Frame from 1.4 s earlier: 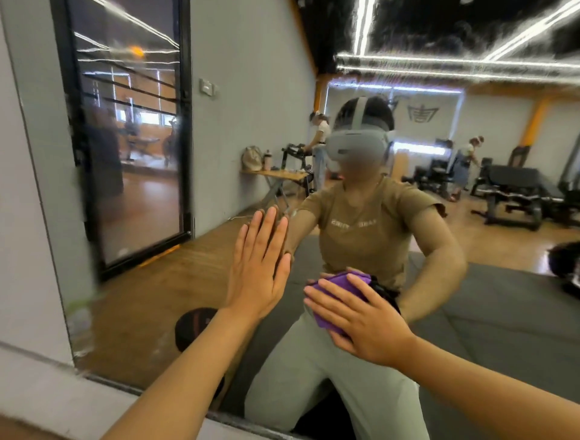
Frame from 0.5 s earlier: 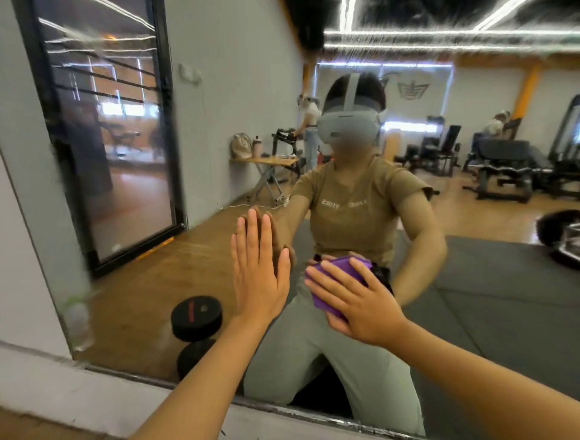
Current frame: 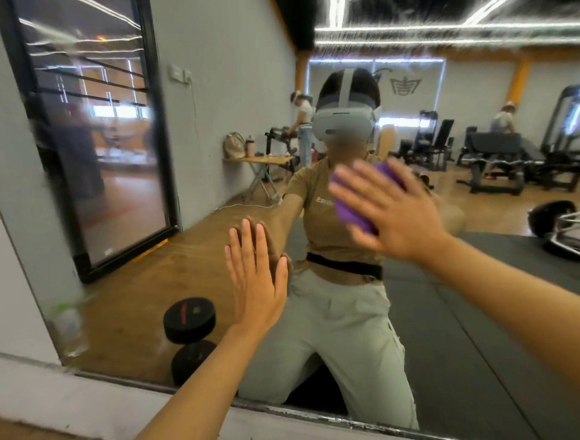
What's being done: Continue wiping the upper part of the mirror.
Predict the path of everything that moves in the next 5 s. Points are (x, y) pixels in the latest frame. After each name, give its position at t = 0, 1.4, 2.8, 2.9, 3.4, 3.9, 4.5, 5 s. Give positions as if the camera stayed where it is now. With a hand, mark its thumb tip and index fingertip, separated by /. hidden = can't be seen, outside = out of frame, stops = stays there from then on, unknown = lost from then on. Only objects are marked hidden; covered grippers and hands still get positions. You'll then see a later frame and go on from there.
purple cleaning cloth: (366, 198) (409, 308) (543, 226) (576, 175) (533, 328) outside outside outside
left hand: (282, 256)/(255, 223) (312, 257)/(271, 222) (383, 258)/(358, 224) (395, 255)/(371, 221) (420, 246)/(370, 221) (436, 250)/(368, 223) (484, 253)/(459, 206) (507, 255)/(461, 207)
right hand: (346, 216)/(334, 176) (391, 321)/(381, 290) (504, 234)/(531, 194) (540, 182)/(570, 140) (500, 337)/(508, 303) outside (552, 322)/(566, 286) outside

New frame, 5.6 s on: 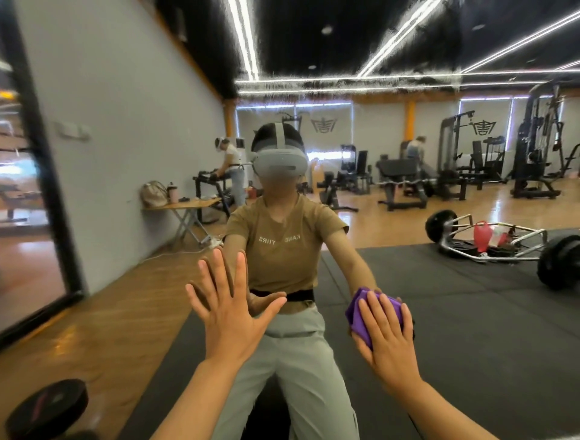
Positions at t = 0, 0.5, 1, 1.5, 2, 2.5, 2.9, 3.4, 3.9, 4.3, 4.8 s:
purple cleaning cloth: (375, 316) (411, 143) (393, 303) (421, 159) (402, 306) (404, 299) (404, 360) (408, 418) (408, 336) outside (390, 307)
left hand: (281, 293)/(234, 251) (280, 293)/(234, 250) (282, 294)/(234, 250) (281, 296)/(234, 251) (280, 292)/(236, 254) (280, 331)/(256, 298) (284, 354)/(266, 324) (290, 380)/(279, 352) stops
right hand: (355, 324)/(362, 290) (391, 145)/(420, 112) (373, 313)/(387, 278) (400, 170)/(424, 132) (383, 317)/(398, 284) (389, 304)/(406, 274) (387, 366)/(407, 338) (394, 424)/(405, 394) (393, 343)/(410, 316) outside/(381, 429) (373, 319)/(377, 285)

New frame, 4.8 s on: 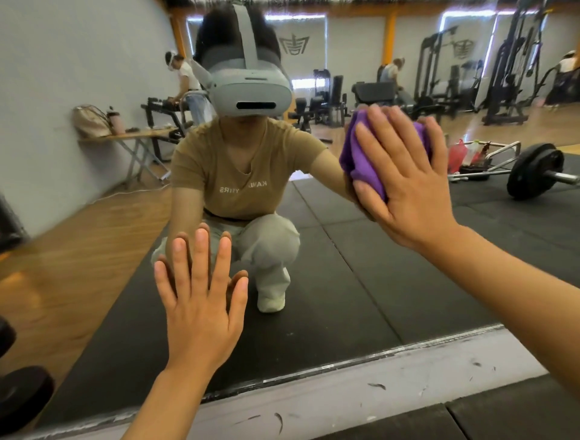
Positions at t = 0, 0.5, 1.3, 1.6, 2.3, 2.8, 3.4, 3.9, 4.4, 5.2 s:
purple cleaning cloth: (382, 151) (345, 329) (329, 186) (322, 290) (323, 224) (307, 345) (287, 172) (284, 368) (254, 143) (251, 349)
left hand: (240, 276)/(216, 232) (234, 280)/(214, 231) (226, 286)/(208, 235) (223, 289)/(206, 237) (218, 290)/(202, 241) (213, 292)/(195, 245) (197, 298)/(164, 255) (178, 301)/(147, 259) (162, 302)/(125, 264) (143, 307)/(103, 269)
right hand: (356, 175)/(363, 121) (334, 346)/(316, 323) (308, 200)/(341, 156) (302, 296)/(328, 263) (296, 232)/(340, 195) (285, 353)/(301, 321) (259, 186)/(293, 138) (264, 386)/(260, 352) (228, 165)/(252, 112) (242, 367)/(221, 339)

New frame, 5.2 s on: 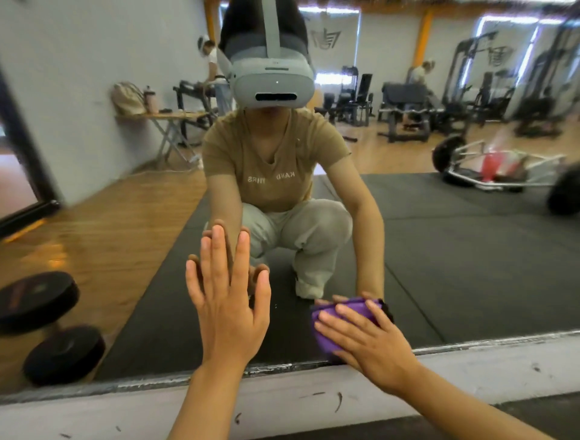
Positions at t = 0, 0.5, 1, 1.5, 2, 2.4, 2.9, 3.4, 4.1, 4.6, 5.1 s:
purple cleaning cloth: (345, 325) (348, 198) (320, 339) (321, 137) (300, 349) (312, 148) (296, 345) (315, 256) (267, 206) (232, 292) (224, 301)
left hand: (260, 271)/(236, 229) (254, 272)/(231, 232) (239, 273)/(210, 233) (219, 275)/(190, 236) (214, 278)/(191, 235) (215, 278)/(189, 236) (217, 276)/(190, 234) (200, 286)/(185, 236) (155, 292)/(122, 241) (112, 290)/(78, 244) (101, 296)/(63, 246)
right hand: (333, 342)/(317, 312) (316, 219)/(329, 170) (316, 354)/(291, 331) (286, 159)/(303, 100) (305, 368)/(270, 349) (286, 169)/(302, 109) (289, 368)/(270, 336) (292, 280)/(294, 234) (248, 234)/(231, 183) (222, 317)/(192, 284) (226, 323)/(182, 299)

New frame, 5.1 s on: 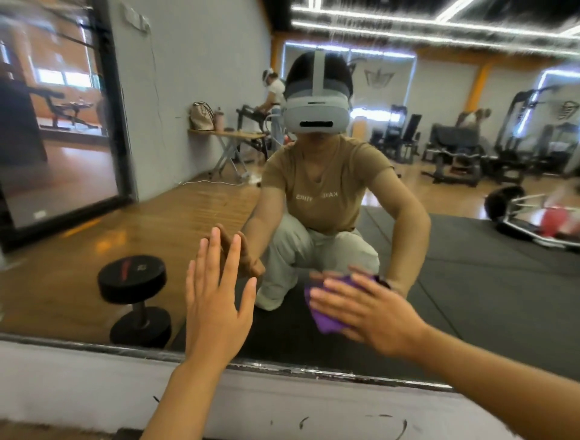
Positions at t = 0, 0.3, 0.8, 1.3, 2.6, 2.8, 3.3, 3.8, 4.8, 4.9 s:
purple cleaning cloth: (341, 303) (361, 156) (292, 356) (294, 186) (281, 243) (284, 182) (238, 343) (274, 211) (250, 339) (240, 341)
left hand: (252, 279)/(233, 235) (249, 275)/(230, 233) (246, 277)/(228, 234) (208, 275)/(185, 238) (202, 279)/(182, 241) (196, 280)/(182, 243) (186, 293)/(165, 256) (189, 295)/(165, 258) stops
right hand: (335, 323)/(312, 294) (341, 171)/(350, 122) (306, 382)/(285, 365) (277, 208)/(258, 166) (279, 260)/(249, 232) (267, 199)/(256, 158) (248, 368)/(209, 345) (249, 230)/(247, 191) (236, 365)/(222, 331) (235, 368)/(212, 338)

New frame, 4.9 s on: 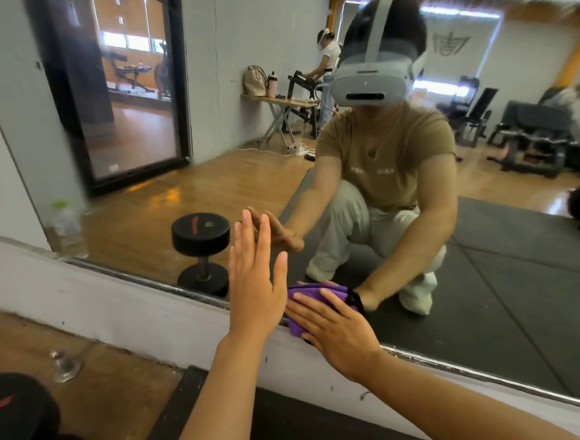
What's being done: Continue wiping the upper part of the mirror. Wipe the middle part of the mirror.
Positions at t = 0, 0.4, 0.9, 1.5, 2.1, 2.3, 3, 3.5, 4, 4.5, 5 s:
purple cleaning cloth: (317, 308) (341, 318) (340, 325) (399, 298) (492, 249) (471, 281) (439, 317) (563, 261) hidden hidden hidden
left hand: (284, 252)/(262, 213) (283, 249)/(261, 213) (287, 252)/(265, 214) (307, 252)/(261, 215) (343, 265)/(307, 220) (364, 269)/(332, 218) (402, 273)/(378, 223) (509, 219)/(447, 196) unknown
right hand: (310, 333)/(290, 301) (328, 337)/(317, 302) (321, 342)/(317, 309) (384, 313)/(378, 278) (473, 263)/(486, 221) (443, 298)/(453, 257) (444, 354)/(430, 306) (562, 268)/(540, 237) unknown

